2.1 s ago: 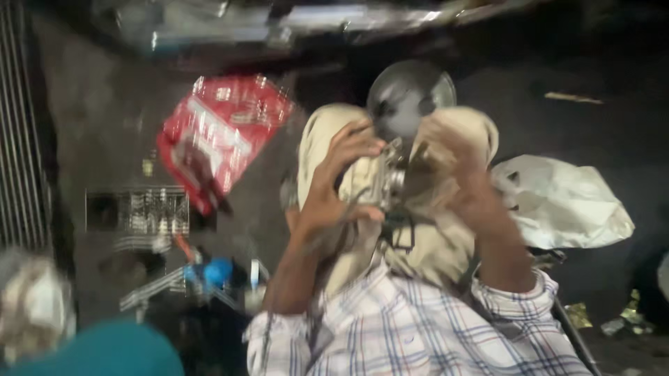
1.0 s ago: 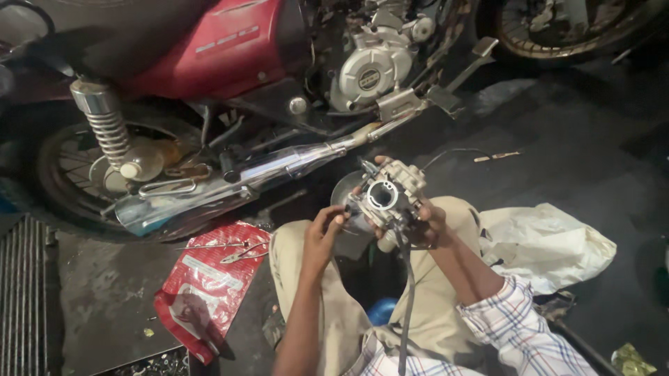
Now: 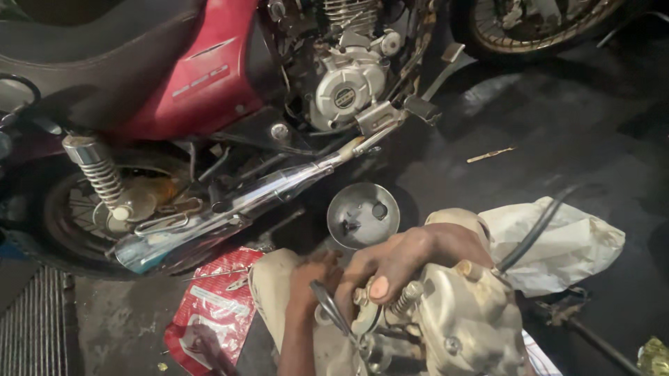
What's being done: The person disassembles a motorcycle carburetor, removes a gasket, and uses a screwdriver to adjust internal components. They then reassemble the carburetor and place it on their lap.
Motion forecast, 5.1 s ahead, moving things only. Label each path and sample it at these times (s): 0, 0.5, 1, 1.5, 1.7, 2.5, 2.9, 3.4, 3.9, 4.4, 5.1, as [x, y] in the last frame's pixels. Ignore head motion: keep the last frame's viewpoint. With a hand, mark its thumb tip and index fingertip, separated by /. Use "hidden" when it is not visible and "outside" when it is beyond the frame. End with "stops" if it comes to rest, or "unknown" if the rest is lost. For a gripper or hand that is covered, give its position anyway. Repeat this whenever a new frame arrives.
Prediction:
metal carburetor with hoses: [444, 324] [457, 330] [460, 325] [466, 322] [472, 321] [442, 307] [426, 282] [466, 273] [461, 282] [387, 226] [372, 212]
left hand: [339, 269]/[337, 255] [347, 271]/[342, 254] [348, 272]/[343, 256] [349, 272]/[344, 257] [350, 271]/[345, 256] [356, 272]/[352, 253] [349, 274]/[345, 267] [348, 277]/[341, 271] [343, 276]/[337, 266] [295, 286]/[286, 256] [324, 227]/[326, 206]
right hand: [481, 324]/[385, 293] [523, 326]/[398, 313] [539, 326]/[399, 304] [555, 346]/[402, 305] [548, 337]/[406, 303] [398, 280]/[359, 271] [449, 239]/[391, 219] [472, 250]/[404, 208] [449, 250]/[382, 194] [406, 230]/[356, 159] [400, 253]/[370, 143]

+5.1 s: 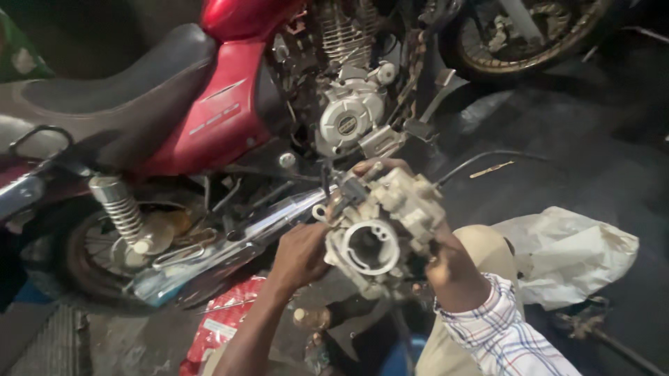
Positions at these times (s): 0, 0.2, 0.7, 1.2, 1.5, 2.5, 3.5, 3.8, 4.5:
metal carburetor with hoses: [383, 228] [355, 216] [281, 195] [298, 205] [303, 212] [327, 215] [341, 226] [331, 222] [329, 225]
left hand: [336, 249]/[336, 228] [306, 234]/[301, 215] [229, 252]/[245, 189] [297, 217]/[291, 204] [283, 222]/[308, 205] [299, 217]/[328, 207] [300, 219]/[336, 211] [297, 218]/[333, 209] [299, 229]/[320, 202]
right hand: [412, 264]/[375, 163] [397, 264]/[364, 160] [291, 247]/[273, 157] [304, 237]/[291, 186] [340, 253]/[326, 184] [334, 253]/[333, 184] [347, 257]/[344, 190] [339, 250]/[338, 189] [355, 255]/[334, 189]

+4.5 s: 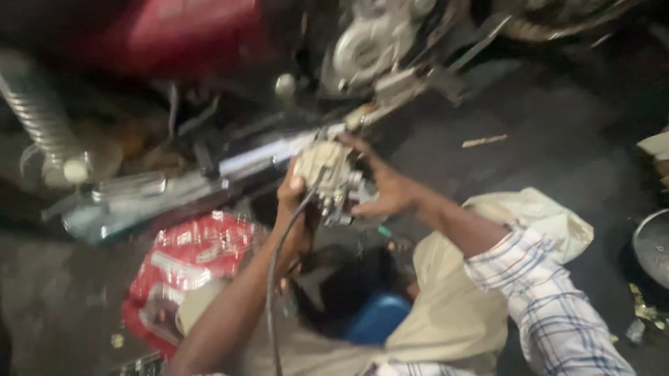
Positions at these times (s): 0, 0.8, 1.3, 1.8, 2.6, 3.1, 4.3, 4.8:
metal carburetor with hoses: [329, 178] [360, 195] [359, 190] [359, 170] [370, 159] [384, 192] [386, 234] [352, 186]
left hand: [299, 179]/[320, 148] [324, 206]/[330, 158] [333, 203]/[323, 160] [330, 166]/[326, 143] [340, 194]/[331, 174] [352, 232]/[346, 165] [383, 279]/[372, 197] [349, 187]/[329, 149]
right hand: [352, 215]/[341, 136] [393, 210]/[359, 149] [391, 161]/[350, 131] [382, 137]/[350, 138] [404, 122]/[361, 133] [388, 134]/[354, 144] [358, 186]/[342, 195] [371, 163]/[344, 155]

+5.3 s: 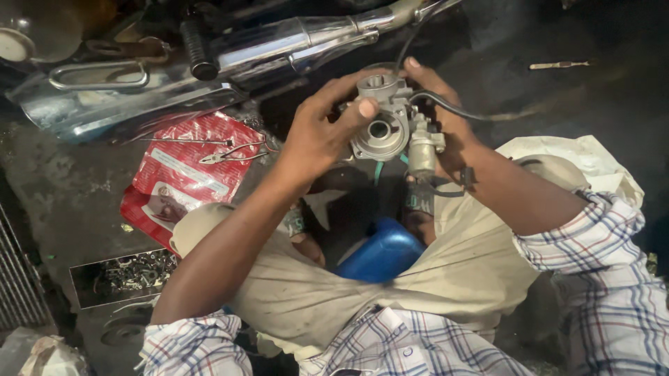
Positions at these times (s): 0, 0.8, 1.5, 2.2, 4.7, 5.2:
metal carburetor with hoses: [391, 123] [434, 90] [362, 102] [329, 78] hidden hidden
left hand: [381, 104]/[382, 73] [438, 42]/[432, 22] [328, 120]/[316, 80] [303, 79]/[303, 74] unknown
right hand: [414, 61]/[386, 79] [392, 23]/[365, 33] [434, 67]/[401, 61] [354, 92]/[338, 74] [312, 164]/[303, 152] [299, 149]/[291, 143]

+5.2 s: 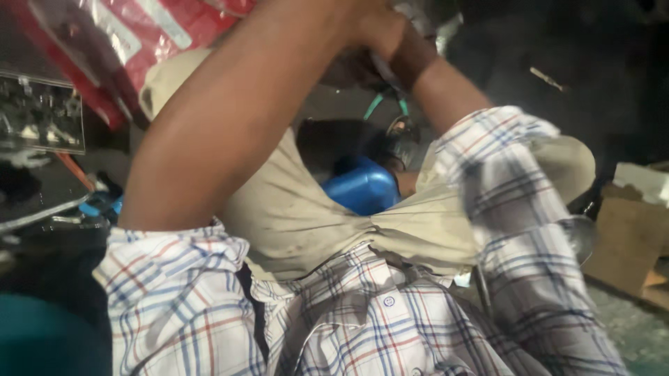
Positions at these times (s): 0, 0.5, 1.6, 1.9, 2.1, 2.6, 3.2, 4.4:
black rubber diaphragm slide: hidden hidden [436, 42] [431, 25] [430, 13] [428, 16] outside outside
right hand: [310, 35]/[300, 23] [394, 24]/[392, 6] [418, 44]/[427, 42] [430, 27]/[437, 13] [434, 23]/[435, 3] [445, 20]/[444, 7] outside [572, 2]/outside

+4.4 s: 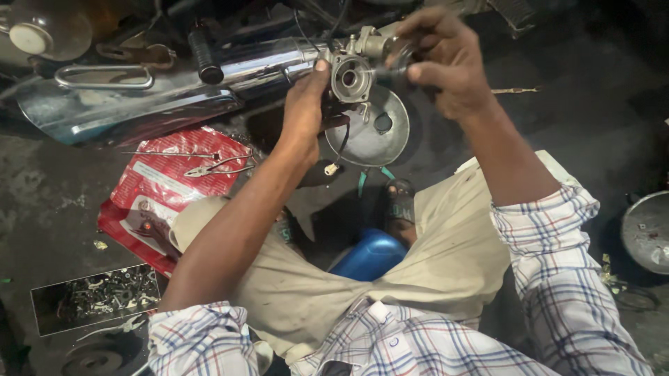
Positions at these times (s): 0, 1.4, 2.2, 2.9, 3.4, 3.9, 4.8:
metal carburetor with hoses: [353, 73] [356, 70] [352, 60] [351, 55] [356, 51] [363, 54] [376, 70]
black rubber diaphragm slide: [399, 65] [375, 85] [366, 85] [374, 101] [381, 108] [392, 115] [373, 87]
left hand: [322, 61]/[342, 71] [330, 62]/[335, 76] [343, 65]/[311, 28] [359, 84]/[314, 47] [371, 94]/[326, 70] [386, 93]/[335, 75] [342, 64]/[328, 73]
right hand: [408, 74]/[407, 29] [380, 88]/[376, 60] [386, 99]/[373, 84] [383, 107]/[379, 109] [386, 113]/[382, 114] [400, 113]/[396, 114] [389, 95]/[454, 8]

